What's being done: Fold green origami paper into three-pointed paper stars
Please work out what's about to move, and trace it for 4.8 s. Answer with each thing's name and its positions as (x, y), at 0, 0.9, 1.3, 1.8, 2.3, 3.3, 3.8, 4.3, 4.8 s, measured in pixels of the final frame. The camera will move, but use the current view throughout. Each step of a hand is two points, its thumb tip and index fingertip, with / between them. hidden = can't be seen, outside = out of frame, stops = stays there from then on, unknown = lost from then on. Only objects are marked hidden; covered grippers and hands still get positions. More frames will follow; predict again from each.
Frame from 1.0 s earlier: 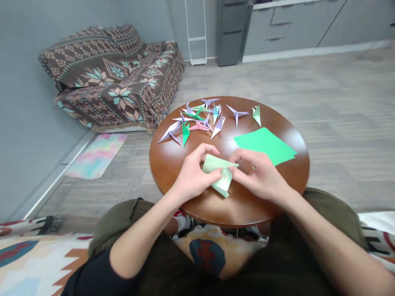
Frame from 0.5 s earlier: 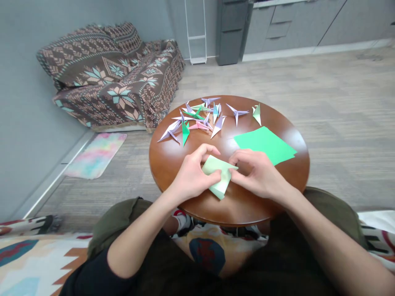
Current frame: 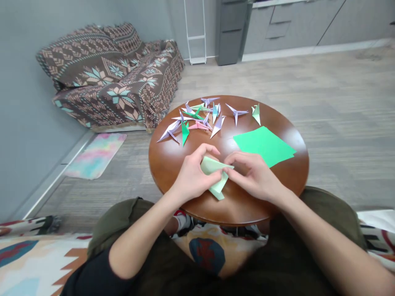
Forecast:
light green folded origami paper: (217, 173) (224, 167) (234, 161) (221, 174) (232, 173) (234, 181) (238, 188) (237, 172) (229, 172)
left hand: (222, 172)/(218, 157) (215, 170)/(213, 156) (208, 164)/(205, 152) (222, 166)/(221, 143) (225, 168)/(222, 164) (227, 171)/(224, 171) (227, 170)/(225, 170) (223, 164)/(220, 159) (218, 158)/(213, 161)
right hand: (225, 169)/(227, 174) (236, 160)/(239, 166) (245, 153)/(248, 158) (230, 166)/(232, 170) (234, 163)/(234, 164) (229, 161)/(231, 166) (228, 167)/(228, 158) (237, 154)/(242, 156) (242, 151)/(240, 163)

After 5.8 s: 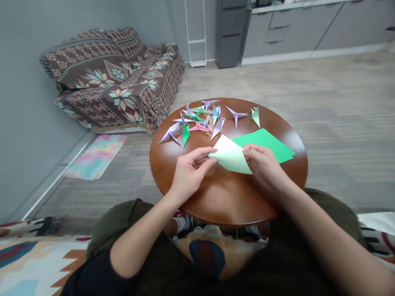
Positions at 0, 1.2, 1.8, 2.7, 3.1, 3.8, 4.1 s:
light green folded origami paper: (231, 155) (222, 174) (222, 171) (221, 176) stops
left hand: (220, 161)/(218, 153) (227, 168)/(224, 164) (221, 160)/(226, 164) (223, 164)/(225, 166) (226, 167)/(223, 166) (223, 165)/(223, 167) (222, 164)/(223, 167)
right hand: (237, 150)/(243, 157) (227, 164)/(231, 165) (227, 167)/(225, 168) (226, 166)/(226, 164) (225, 168)/(225, 163) (224, 168)/(228, 172) (225, 168)/(228, 172)

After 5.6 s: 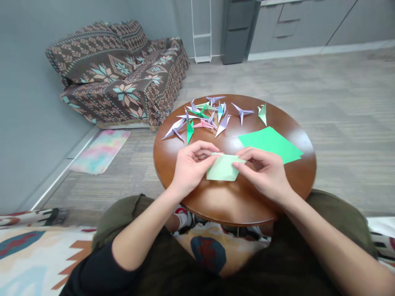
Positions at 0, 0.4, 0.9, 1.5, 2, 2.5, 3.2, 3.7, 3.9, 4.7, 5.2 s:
light green folded origami paper: (224, 167) (223, 167) (224, 165) (224, 164) (223, 165) (228, 176) (229, 178) (229, 176) (229, 174) (229, 174) (232, 176)
left hand: (225, 156)/(217, 153) (222, 155)/(217, 153) (221, 155)/(218, 156) (223, 156)/(214, 154) (224, 160)/(225, 160) (230, 169)/(228, 173) (229, 174)/(229, 177) (235, 174)/(231, 174) (235, 171)/(231, 174) (233, 172)/(230, 175) (236, 174)/(229, 176)
right hand: (233, 164)/(239, 169) (233, 164)/(239, 171) (234, 163)/(240, 170) (234, 163)/(238, 168) (232, 166)/(238, 172) (231, 166)/(231, 167) (224, 171)/(228, 173) (226, 167)/(231, 171) (225, 169)/(229, 171) (223, 170)/(229, 170) (234, 156)/(239, 160)

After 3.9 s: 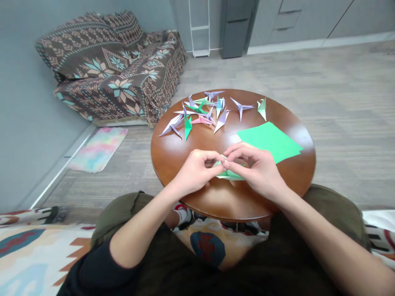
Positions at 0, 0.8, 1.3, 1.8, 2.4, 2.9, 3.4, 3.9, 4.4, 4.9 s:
light green folded origami paper: (227, 170) (228, 171) (231, 172) (226, 171) (223, 177) (221, 180) (220, 176) (216, 163) (230, 162) (234, 160)
left hand: (234, 167)/(230, 170) (231, 168)/(228, 171) (235, 170)/(228, 173) (230, 161)/(226, 161) (233, 170)/(228, 171) (229, 166)/(227, 169) (228, 165)/(227, 168) (216, 150)/(214, 152) (226, 152)/(220, 155) (224, 154)/(223, 154)
right hand: (223, 165)/(227, 167) (222, 166)/(227, 166) (233, 152)/(237, 156) (226, 165)/(230, 171) (222, 172)/(226, 176) (225, 175)/(221, 178) (222, 172)/(224, 178) (229, 165)/(228, 136) (224, 161)/(231, 149) (226, 158)/(234, 147)

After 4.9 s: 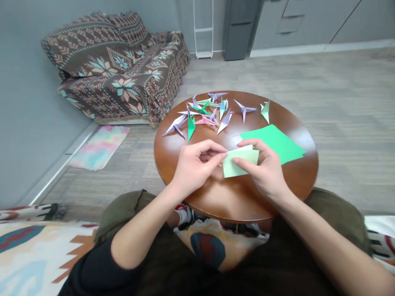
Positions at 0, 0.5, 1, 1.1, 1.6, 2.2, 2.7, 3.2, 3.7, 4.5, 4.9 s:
light green folded origami paper: (239, 161) (238, 161) (237, 159) (235, 159) (227, 153) (225, 160) (223, 159) (232, 162) stops
left hand: (229, 155)/(228, 155) (233, 161)/(225, 158) (231, 157)/(221, 157) (233, 163)/(222, 156) (226, 157)/(215, 148) (227, 163)/(224, 165) (227, 164)/(225, 165) (239, 167)/(232, 165) (240, 168)/(227, 170) (238, 161)/(231, 151) (236, 159)/(232, 159)
right hand: (231, 158)/(239, 149) (228, 162)/(236, 149) (229, 161)/(234, 154) (229, 162)/(234, 156) (232, 159)/(236, 153) (230, 163)/(236, 154) (231, 160)/(239, 152) (235, 157)/(240, 159) (242, 153)/(247, 161) (240, 156)/(244, 159) (238, 158)/(243, 163)

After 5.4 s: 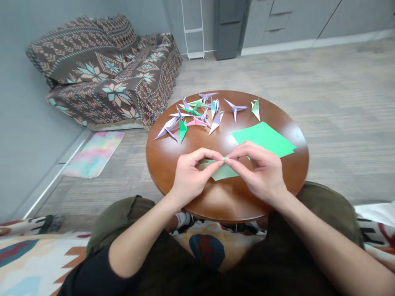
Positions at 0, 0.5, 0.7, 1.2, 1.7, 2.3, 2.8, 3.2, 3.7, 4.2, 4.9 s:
light green folded origami paper: (222, 169) (224, 170) (223, 172) (221, 160) (214, 153) (212, 149) (207, 157) (222, 169) (226, 169) (214, 156) (215, 155)
left hand: (226, 162)/(223, 163) (226, 163)/(222, 163) (228, 163)/(218, 158) (227, 165)/(216, 152) (226, 161)/(218, 152) (223, 160)/(214, 148) (204, 145)/(192, 141) (219, 155)/(211, 155) (222, 158)/(213, 153) (205, 145)/(202, 149) (220, 158)/(218, 153)
right hand: (226, 161)/(227, 166) (229, 158)/(230, 165) (228, 159)/(231, 165) (229, 157)/(233, 162) (221, 164)/(227, 170) (216, 164)/(221, 167) (211, 171)/(217, 175) (219, 164)/(223, 167) (218, 164)/(224, 167) (221, 162)/(223, 165) (219, 163)/(220, 165)

